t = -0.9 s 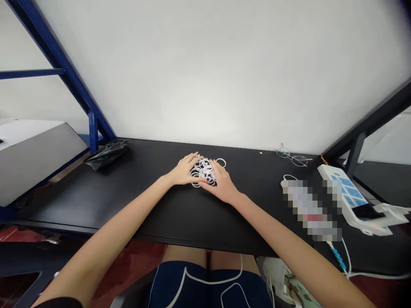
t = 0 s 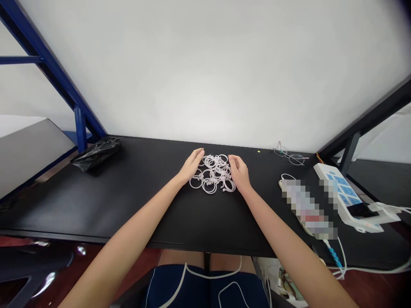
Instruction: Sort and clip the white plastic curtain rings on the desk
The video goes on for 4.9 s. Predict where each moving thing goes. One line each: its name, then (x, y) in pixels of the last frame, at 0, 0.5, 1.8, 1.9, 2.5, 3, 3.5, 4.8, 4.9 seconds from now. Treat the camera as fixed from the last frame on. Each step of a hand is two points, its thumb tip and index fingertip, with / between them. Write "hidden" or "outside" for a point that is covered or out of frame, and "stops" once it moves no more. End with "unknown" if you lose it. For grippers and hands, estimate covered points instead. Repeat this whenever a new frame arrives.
white plastic curtain ring: hidden hidden hidden hidden (210, 167) (208, 169) (208, 170) (198, 166) (198, 166)
left hand: (203, 153)/(205, 150) (196, 159)/(199, 152) (193, 148)/(201, 152) (194, 148)/(202, 152) (211, 170)/(221, 168) (211, 170)/(218, 173) (208, 170)/(218, 175) (206, 163)/(204, 171) (204, 163)/(204, 173)
right hand: (229, 157)/(226, 157) (222, 168)/(220, 165) (199, 183)/(194, 176) (200, 182)/(195, 176) (213, 177)/(214, 172) (213, 178)/(214, 174) (211, 179)/(212, 176) (208, 176)/(211, 185) (208, 178)/(212, 188)

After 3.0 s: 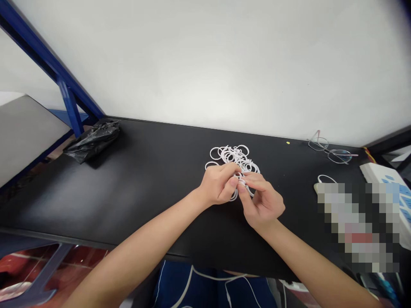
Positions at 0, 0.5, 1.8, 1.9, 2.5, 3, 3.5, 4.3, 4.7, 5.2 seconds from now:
white plastic curtain ring: (237, 179) (236, 180) (220, 171) (220, 171) (220, 172) (223, 175) (205, 157) (201, 150) (195, 149) (190, 149)
left hand: (237, 177)/(244, 177) (232, 176)/(243, 179) (229, 164)/(226, 175) (227, 164)/(225, 176) (226, 163)/(223, 178) (227, 166)/(227, 181) (201, 140)/(206, 157) (217, 151)/(202, 152) (207, 150)/(192, 148) (203, 146)/(196, 142)
right hand: (239, 186)/(242, 183) (236, 188)/(239, 187) (231, 182)/(235, 193) (230, 184)/(236, 197) (229, 186)/(235, 198) (229, 190)/(235, 204) (233, 205)/(249, 220) (245, 197)/(252, 211) (247, 195)/(255, 208) (247, 195)/(255, 207)

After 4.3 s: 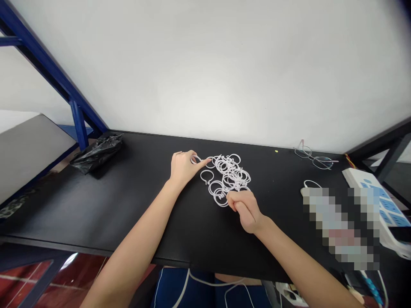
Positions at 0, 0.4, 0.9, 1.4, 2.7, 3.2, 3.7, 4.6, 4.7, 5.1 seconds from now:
white plastic curtain ring: (195, 159) (190, 158) (185, 159) (180, 160) stops
white plastic curtain ring: (207, 176) (207, 176) (207, 176) (208, 175) (209, 165) (216, 171) stops
left hand: (210, 160)/(197, 161) (201, 160)/(188, 158) (198, 155)/(192, 152) (208, 173)/(211, 170) (215, 164)/(211, 164) (223, 172)/(221, 171) (225, 173)/(223, 172) (218, 163)/(224, 174) stops
right hand: (234, 201)/(240, 214) (236, 199)/(243, 210) (236, 199)/(243, 209) (239, 195)/(245, 207) (235, 188)/(229, 190) (228, 185)/(227, 176) (229, 183)/(227, 180) (229, 184)/(228, 183) (228, 185)/(227, 184) (226, 184)/(225, 184)

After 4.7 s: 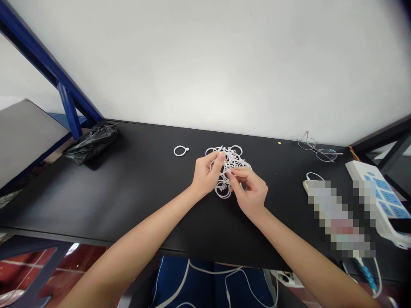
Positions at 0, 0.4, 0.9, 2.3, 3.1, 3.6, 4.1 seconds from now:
left hand: (223, 154)/(226, 166) (223, 155)/(225, 167) (219, 152)/(222, 170) (216, 146)/(222, 172) (218, 147)/(223, 172) (219, 146)/(227, 170) (230, 153)/(232, 170)
right hand: (230, 176)/(230, 175) (228, 176)/(227, 175) (226, 177)/(226, 177) (225, 181)/(226, 189) (225, 182)/(226, 190) (228, 179)/(227, 187) (232, 175)/(230, 182)

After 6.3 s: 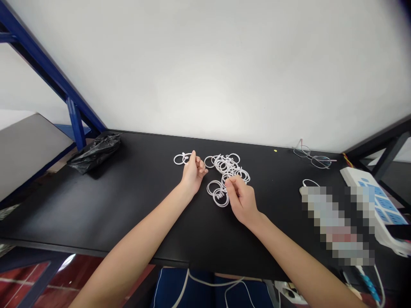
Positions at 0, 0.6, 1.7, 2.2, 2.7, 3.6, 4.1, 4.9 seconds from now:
white plastic curtain ring: (188, 157) (180, 161) stops
left hand: (195, 150)/(199, 160) (185, 147)/(190, 160) (212, 166)/(214, 159) (212, 170)/(216, 156) (212, 169)/(217, 159) (214, 168)/(216, 160) (214, 165)/(216, 158) (215, 160)/(214, 157)

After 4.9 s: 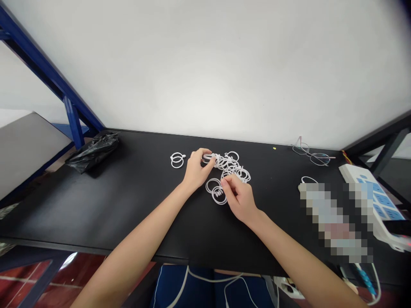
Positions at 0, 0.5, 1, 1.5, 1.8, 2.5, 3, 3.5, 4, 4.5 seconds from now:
white plastic curtain ring: (209, 157) (209, 158) (214, 158) (221, 161) (221, 161) (221, 163) (221, 163) (222, 164) (223, 166) (221, 169)
left hand: (214, 158)/(213, 155) (214, 161)/(213, 155) (220, 160)/(213, 153) (222, 166)/(218, 156) (223, 167)/(218, 156) (223, 171)/(219, 160) (224, 169)/(218, 160) (223, 169)/(210, 163) (225, 166)/(224, 164) (225, 160)/(226, 173)
right hand: (223, 182)/(224, 190) (223, 182)/(224, 190) (229, 176)/(230, 179) (232, 173)/(233, 174) (233, 173)/(233, 170) (232, 172)/(231, 175) (231, 172)/(232, 176) (232, 172)/(231, 178) (232, 173)/(228, 177) (227, 177)/(223, 182)

